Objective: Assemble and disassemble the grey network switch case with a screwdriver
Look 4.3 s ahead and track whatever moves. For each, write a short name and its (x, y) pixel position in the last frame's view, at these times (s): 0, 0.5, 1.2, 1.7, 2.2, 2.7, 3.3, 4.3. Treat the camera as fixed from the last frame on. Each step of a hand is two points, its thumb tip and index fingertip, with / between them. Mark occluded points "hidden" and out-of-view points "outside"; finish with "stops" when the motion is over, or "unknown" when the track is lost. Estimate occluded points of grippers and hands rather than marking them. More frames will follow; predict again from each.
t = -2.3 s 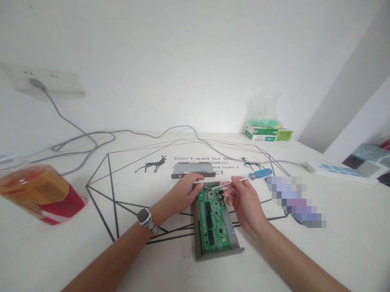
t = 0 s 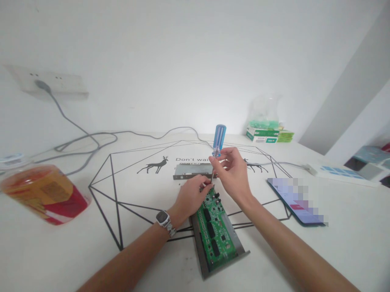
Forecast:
right hand: (210, 156)/(220, 154) (211, 155)/(219, 161) (212, 156)/(212, 160) (212, 154)/(217, 159) (212, 158)/(216, 162) (211, 162)/(209, 168) (214, 164)/(211, 160) (212, 163)/(212, 167)

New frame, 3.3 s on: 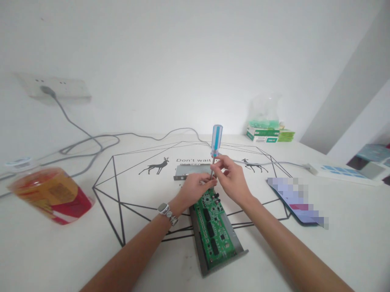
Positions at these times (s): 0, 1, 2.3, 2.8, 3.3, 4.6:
blue-handled screwdriver: (215, 153) (216, 157) (219, 155) (215, 155) (216, 155) (245, 168)
left hand: (216, 181)/(216, 187) (216, 182)/(216, 186) (212, 184)/(213, 183) (212, 183)/(213, 184) (210, 184)/(212, 184) (195, 199)/(197, 192)
right hand: (212, 165)/(210, 161) (211, 164)/(210, 168) (213, 165)/(215, 169) (210, 168)/(211, 166) (212, 170)/(208, 169) (228, 173)/(232, 175)

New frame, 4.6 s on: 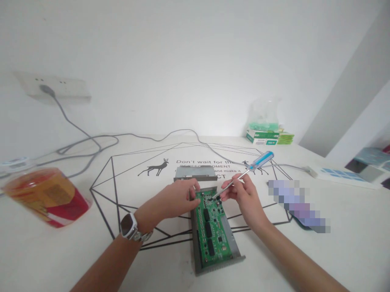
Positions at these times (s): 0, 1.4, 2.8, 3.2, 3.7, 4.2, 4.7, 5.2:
blue-handled screwdriver: (247, 170) (245, 186) (247, 185) (244, 183) (244, 182) (245, 181) (246, 181) (252, 178)
small screw: hidden (207, 192) (191, 180) hidden hidden hidden hidden (182, 191)
left hand: (196, 201)/(198, 194) (206, 191)/(206, 194) (191, 180)/(190, 184) (179, 188)/(179, 190) (177, 188)/(179, 190) (187, 222)/(198, 205) (188, 227)/(195, 211) (222, 236)/(209, 239)
right hand: (230, 175)/(234, 177) (224, 186)/(236, 184) (227, 180)/(236, 183) (221, 182)/(232, 184) (222, 183)/(232, 184) (223, 183)/(233, 182) (226, 181)/(235, 180) (232, 176)/(241, 177)

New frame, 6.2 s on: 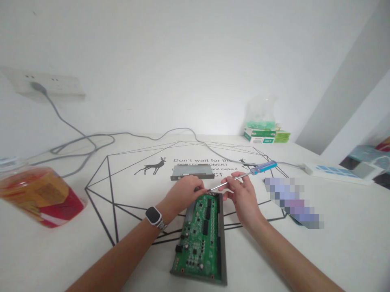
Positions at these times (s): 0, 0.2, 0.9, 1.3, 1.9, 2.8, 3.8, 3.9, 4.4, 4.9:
blue-handled screwdriver: (249, 173) (248, 170) (198, 146) (198, 153) (199, 155) (198, 155) (197, 156) (197, 155) stops
grey switch case with green circuit board: (201, 234) (208, 229) (210, 226) (210, 226) (210, 226) (210, 226) (210, 226) (210, 226) (210, 226) (210, 223)
left hand: (207, 189)/(202, 193) (205, 187)/(199, 191) (192, 175)/(198, 179) (198, 179)/(200, 182) (198, 181)/(198, 185) (196, 182)/(194, 187) (197, 182)/(194, 185) (197, 182)/(195, 185) (192, 186)/(195, 185) (191, 186)/(195, 190)
right hand: (226, 175)/(234, 175) (224, 174)/(232, 174) (190, 161)/(194, 161) (195, 169)/(195, 171) (197, 171)/(194, 171) (197, 169)/(197, 171) (191, 158)/(200, 162) (191, 159)/(200, 161) (195, 157)/(204, 165) (195, 156)/(205, 165)

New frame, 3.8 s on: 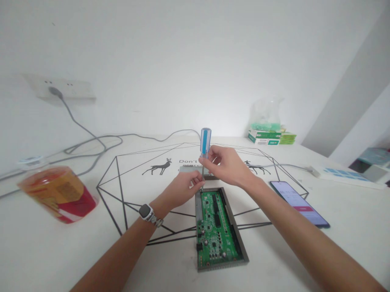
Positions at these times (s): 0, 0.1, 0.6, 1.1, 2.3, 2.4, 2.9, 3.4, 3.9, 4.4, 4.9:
left hand: (203, 182)/(201, 186) (204, 182)/(202, 186) (198, 186)/(202, 185) (198, 187)/(202, 191) (206, 179)/(211, 178) (206, 178)/(210, 179) (208, 179)/(209, 181) (208, 179)/(207, 179) (210, 179)/(210, 182) (208, 180)/(207, 180) (207, 179)/(206, 180)
right hand: (199, 159)/(208, 162) (199, 160)/(207, 162) (202, 158)/(211, 165) (202, 157)/(213, 166) (203, 157)/(204, 163) (201, 158)/(205, 162) (199, 160)/(201, 161) (201, 165)/(203, 169) (198, 165)/(200, 174) (200, 166)/(205, 167) (202, 167)/(205, 169)

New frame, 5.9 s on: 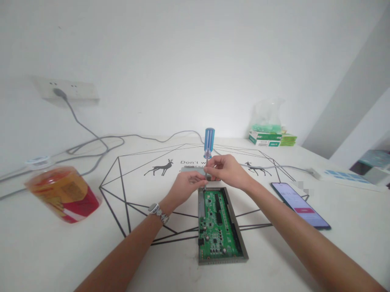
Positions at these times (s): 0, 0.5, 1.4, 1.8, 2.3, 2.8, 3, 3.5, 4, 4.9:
blue-handled screwdriver: (208, 157) (208, 156) (209, 155) (233, 163) (237, 175) (241, 174) (245, 172) (248, 175) (246, 180) (245, 178)
small screw: hidden hidden hidden hidden hidden hidden (207, 194) (207, 189) (207, 180) (188, 185)
left hand: (209, 181)/(207, 182) (212, 183)/(209, 181) (200, 185)/(201, 183) (200, 198)/(199, 195) (198, 201)/(198, 203) (201, 196)/(199, 200) (206, 195)/(203, 198) (205, 190)/(205, 193) (206, 180)/(205, 183) (187, 186)/(188, 188)
right hand: (204, 169)/(206, 171) (202, 168)/(207, 169) (206, 170)/(207, 172) (219, 173)/(220, 174) (223, 178)/(228, 180) (221, 179)/(231, 179) (220, 179)/(229, 179) (223, 178)/(232, 178) (225, 176)/(233, 177) (222, 179)/(230, 179)

